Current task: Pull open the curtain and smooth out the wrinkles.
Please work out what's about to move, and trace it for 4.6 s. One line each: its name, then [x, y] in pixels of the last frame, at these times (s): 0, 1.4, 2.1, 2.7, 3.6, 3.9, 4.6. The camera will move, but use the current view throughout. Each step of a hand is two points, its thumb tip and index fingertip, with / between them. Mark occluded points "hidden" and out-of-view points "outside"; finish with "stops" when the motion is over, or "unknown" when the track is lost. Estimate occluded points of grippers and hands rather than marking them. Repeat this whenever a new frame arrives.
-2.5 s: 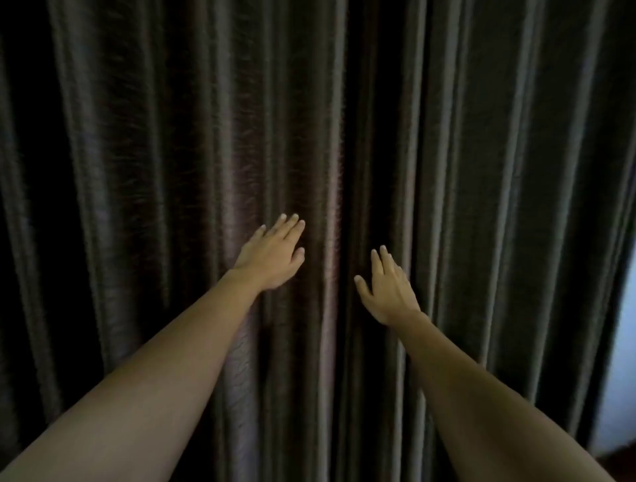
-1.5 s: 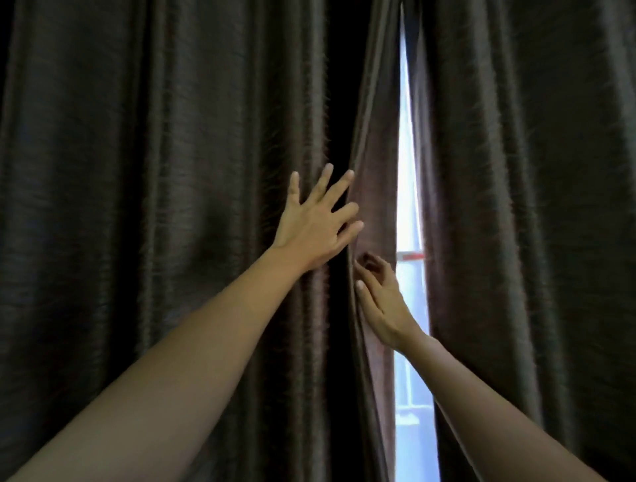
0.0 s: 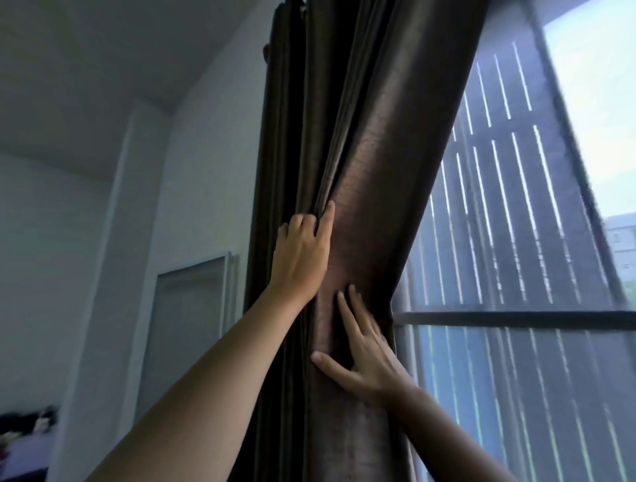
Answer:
brown curtain panel: [338, 238] [311, 254] [312, 248] [335, 223] hidden hidden hidden
left hand: [315, 239]/[322, 205] [255, 296]/[265, 268] [256, 304]/[256, 297] [338, 239]/[319, 191] unknown
right hand: [314, 357]/[340, 287] [281, 234]/[287, 206] [262, 235]/[275, 208] [382, 182]/[383, 147] unknown

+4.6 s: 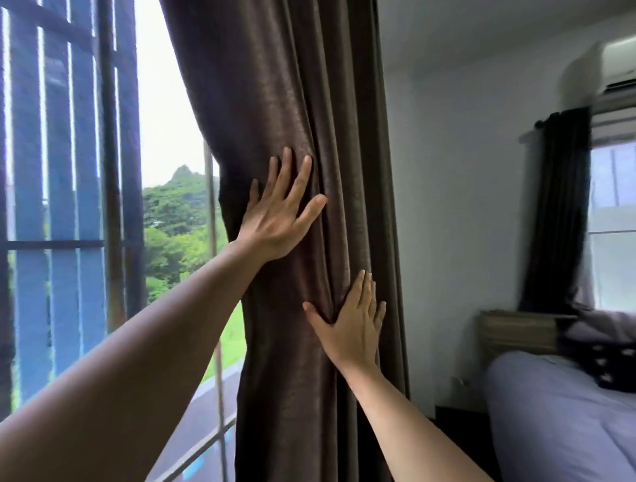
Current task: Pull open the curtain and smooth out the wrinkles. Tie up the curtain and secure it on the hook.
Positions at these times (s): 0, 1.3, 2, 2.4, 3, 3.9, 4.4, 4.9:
brown curtain panel: [308, 238] [383, 238] [388, 242] [376, 240] [380, 281] [435, 346] [421, 336] [416, 336]
left hand: [325, 196]/[311, 156] [403, 210]/[396, 191] [403, 208]/[392, 191] [407, 217]/[388, 199] [388, 293]/[349, 293] [421, 337]/[404, 334] [402, 335]/[383, 323] [370, 347]/[366, 350]
right hand: [311, 297]/[368, 264] [393, 258]/[419, 241] [397, 256]/[411, 233] [406, 272]/[406, 244] [409, 292]/[386, 282] [445, 336]/[424, 330] [420, 348]/[410, 335] [408, 406]/[389, 383]

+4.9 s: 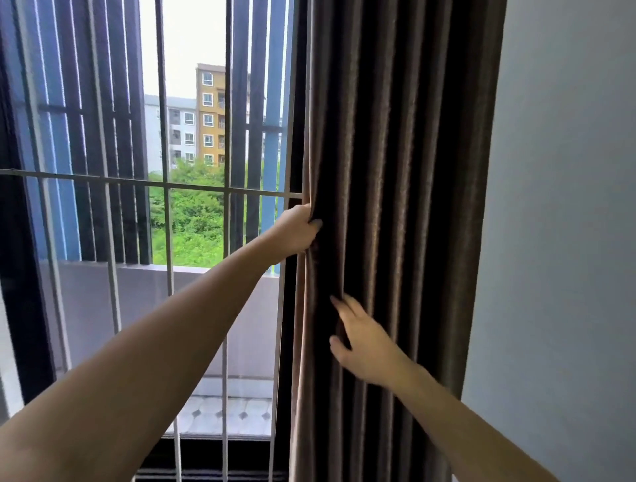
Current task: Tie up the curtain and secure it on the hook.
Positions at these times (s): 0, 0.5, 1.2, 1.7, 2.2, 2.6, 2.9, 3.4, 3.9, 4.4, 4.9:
brown curtain panel: [393, 238] [372, 258] [378, 261] [375, 268] [375, 275] [374, 277] [375, 284] [376, 275] [380, 283] [376, 287] [376, 288]
left hand: [316, 222]/[320, 229] [301, 224]/[306, 234] [316, 224]/[307, 241] [316, 223]/[307, 238] [327, 229]/[330, 238] [329, 228]/[320, 239] [329, 229]/[325, 241] [336, 228]/[336, 240] [351, 233]/[339, 241] [328, 236]/[322, 241] [342, 234]/[339, 242]
right hand: [328, 333]/[331, 290] [298, 353]/[297, 308] [309, 340]/[308, 311] [319, 320]/[324, 277] [311, 363]/[309, 318] [321, 351]/[321, 318] [345, 291]/[358, 256] [329, 352]/[324, 309] [323, 359]/[320, 318] [371, 279]/[364, 251] [340, 333]/[339, 312]

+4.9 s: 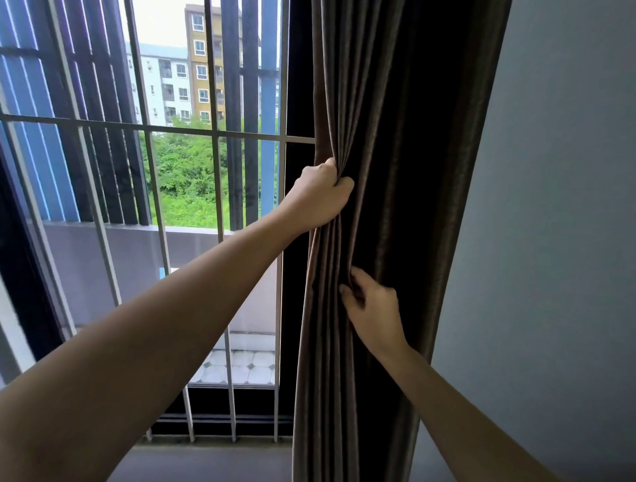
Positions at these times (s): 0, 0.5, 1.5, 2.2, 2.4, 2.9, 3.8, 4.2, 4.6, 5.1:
brown curtain panel: [383, 238] [384, 239] [351, 235] [351, 218] [363, 203] [366, 146] [375, 151] [375, 168] [417, 198] [485, 221]
left hand: [346, 178]/[342, 188] [354, 186]/[339, 187] [359, 184]/[350, 195] [365, 193]/[348, 199] [356, 190]/[353, 199] [344, 201]/[354, 213] [343, 194]/[353, 191] [355, 195]/[366, 193] [336, 233]/[342, 228] [357, 315]/[359, 311]
right hand: [342, 287]/[342, 265] [359, 270]/[370, 239] [356, 303]/[343, 267] [339, 291]/[337, 257] [372, 242]/[366, 227] [404, 165]/[346, 182] [316, 242]/[335, 206] [310, 246]/[331, 220] [385, 261]/[394, 251] [452, 252]/[457, 242]

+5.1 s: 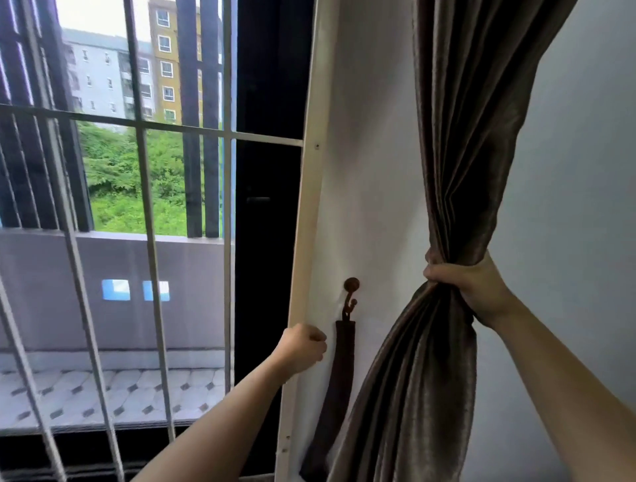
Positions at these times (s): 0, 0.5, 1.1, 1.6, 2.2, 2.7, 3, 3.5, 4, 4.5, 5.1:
brown curtain panel: [462, 238] [458, 240] [398, 240] [340, 235] [327, 212] [324, 207] [325, 207] [322, 204] [323, 206] [318, 221] [319, 224]
brown fabric tieback: [336, 403] [335, 407] [223, 353] [205, 373] [337, 377] [368, 363] [377, 373] [358, 354] [353, 354] [351, 347] [361, 336]
left hand: [319, 342]/[322, 336] [353, 342]/[348, 334] [299, 316]/[276, 322] [285, 310]/[255, 317] [351, 322]/[324, 343] [348, 313]/[357, 307] [346, 311]/[333, 295] [345, 287]/[282, 261] [332, 286]/[298, 270] [331, 286]/[302, 280] [340, 302]/[304, 271]
right hand: [426, 274]/[432, 262] [424, 268]/[431, 258] [364, 275]/[370, 267] [310, 264]/[321, 242] [294, 227]/[318, 205] [294, 212]/[307, 205] [296, 215]/[310, 205] [291, 214]/[301, 207] [292, 218]/[299, 217] [359, 323]/[350, 292] [342, 284]/[342, 279]

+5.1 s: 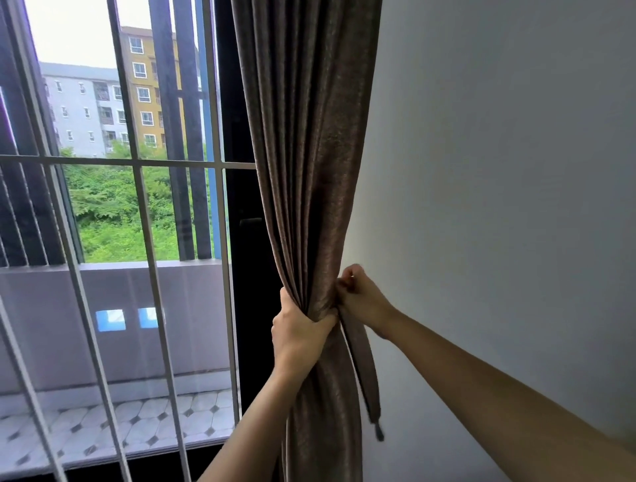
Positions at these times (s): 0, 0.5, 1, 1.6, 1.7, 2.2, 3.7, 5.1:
brown curtain panel: [308, 238] [313, 241] [311, 241] [312, 244] [314, 244] [310, 236] [307, 249] [286, 255]
brown fabric tieback: [356, 338] [319, 342] [319, 343] [304, 337] [302, 337] [307, 329] [314, 353] [310, 328]
left hand: [334, 308]/[298, 283] [307, 309]/[314, 283] [306, 308]/[308, 303] [286, 312]/[282, 309] [290, 300]/[289, 301] [284, 314]/[269, 312] [337, 348]/[336, 355] [293, 314]/[274, 307]
right hand: [335, 292]/[334, 287] [304, 335]/[301, 295] [301, 339]/[295, 303] [299, 339]/[298, 297] [301, 339]/[299, 297] [302, 338]/[305, 299] [355, 337]/[332, 320] [350, 317]/[348, 318]

